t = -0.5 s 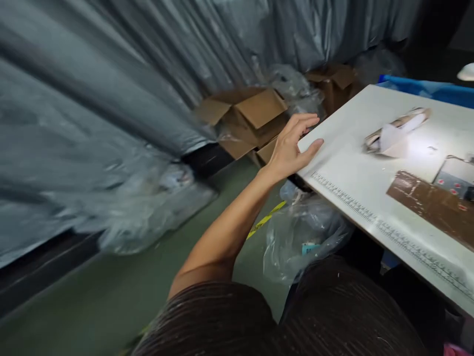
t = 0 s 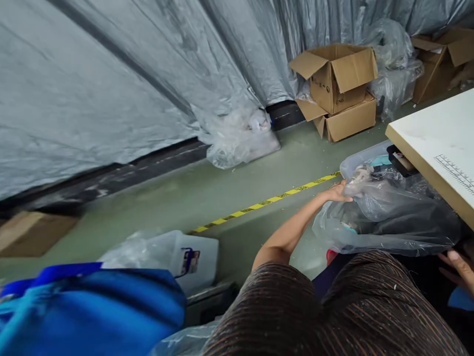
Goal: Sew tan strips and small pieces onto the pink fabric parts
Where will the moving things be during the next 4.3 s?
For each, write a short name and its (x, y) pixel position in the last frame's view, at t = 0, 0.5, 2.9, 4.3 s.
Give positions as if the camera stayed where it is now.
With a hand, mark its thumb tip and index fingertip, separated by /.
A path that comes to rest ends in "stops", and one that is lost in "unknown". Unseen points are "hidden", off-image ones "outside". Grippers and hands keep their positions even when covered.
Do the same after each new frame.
clear plastic bag: (385, 216) (365, 227) hidden outside
left hand: (357, 201)/(352, 181) (355, 195)/(355, 193) outside outside

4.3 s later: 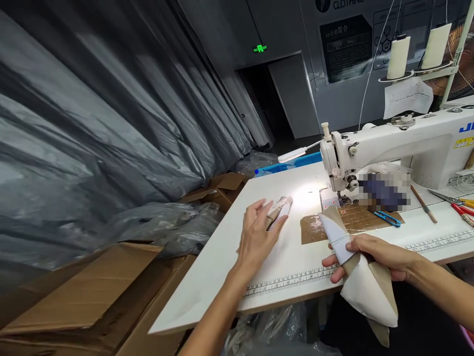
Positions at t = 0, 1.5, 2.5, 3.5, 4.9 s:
pink fabric pieces: (364, 289) (363, 274) (305, 241) (307, 252) (316, 258)
tan strips and white fabric pieces: (348, 255) (342, 239) (310, 235) (322, 247) (300, 244)
left hand: (283, 218)/(274, 203) (321, 234)/(315, 224) (296, 234)/(280, 216) (299, 249)/(304, 232) (282, 263)/(288, 266)
right hand: (340, 246)/(327, 264) (331, 238)/(325, 240) (310, 236)/(307, 242) (313, 232)/(306, 222) (317, 225)/(315, 225)

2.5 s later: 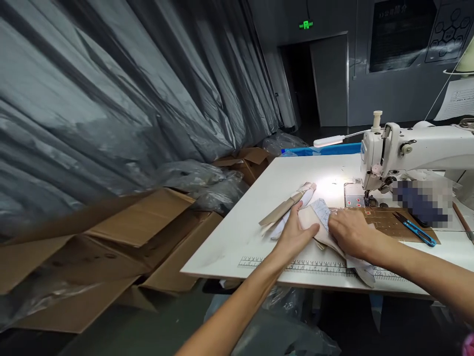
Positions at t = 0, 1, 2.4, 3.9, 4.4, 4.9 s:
pink fabric pieces: (326, 232) (327, 244) (336, 253) (330, 217) (330, 208) (325, 174)
tan strips and white fabric pieces: (332, 227) (343, 243) (322, 234) (339, 251) (315, 225) (330, 274)
left hand: (319, 223)/(304, 201) (321, 240)/(328, 224) (303, 249)/(309, 253) (315, 247)/(317, 236) (230, 246)/(229, 251) (300, 267)/(301, 266)
right hand: (333, 229)/(328, 234) (336, 225)/(328, 213) (341, 220)/(338, 220) (337, 205)/(342, 215) (337, 182)/(335, 185) (326, 147)/(325, 152)

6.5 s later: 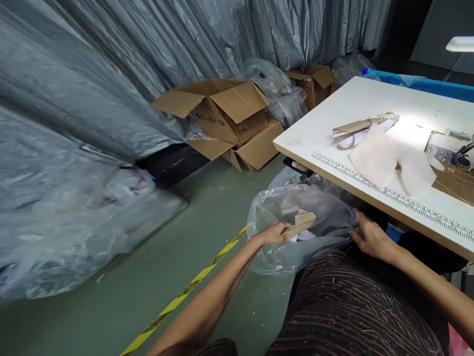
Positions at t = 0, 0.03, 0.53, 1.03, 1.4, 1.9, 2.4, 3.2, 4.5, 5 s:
clear plastic bag: (300, 229) (301, 228) (315, 217) (360, 201) stops
white and tan fabric roll: (363, 135) (363, 135) (363, 135) (372, 127) (343, 98) (398, 129) (369, 182) (431, 195) outside outside
tan and pink fabric roll: (355, 127) (355, 127) (355, 127) (362, 119) (334, 117) (373, 130) (349, 87) (346, 129) stops
white tie string: hidden hidden hidden hidden hidden (411, 83) (417, 128) (428, 201) outside outside
left hand: (293, 240)/(296, 228) (293, 240)/(296, 228) (319, 204)/(314, 212) (365, 121)/(360, 115) (342, 95)/(336, 108) (385, 138)/(381, 111) (351, 100)/(349, 85) (399, 152)/(404, 147) outside/(468, 229) outside/(462, 227)
right hand: (352, 231)/(349, 216) (354, 231)/(348, 221) (353, 236)/(346, 223) (388, 194)/(373, 185) (385, 161)/(378, 158) (388, 144)/(382, 136) (385, 205)/(377, 185) (431, 203)/(408, 182) outside outside

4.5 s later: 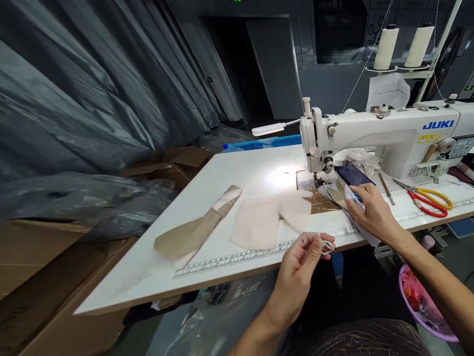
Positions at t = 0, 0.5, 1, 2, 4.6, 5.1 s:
white tie string: (326, 245) (327, 250) (320, 261) (318, 256) hidden hidden
left hand: (322, 237)/(329, 244) (320, 241)/(324, 248) (308, 236)/(309, 249) (308, 251)/(300, 236) (224, 230)/(225, 221) (258, 208)/(249, 214)
right hand: (345, 200)/(344, 193) (336, 250)/(339, 256) (332, 270)/(337, 272) (320, 251)/(318, 259) unknown

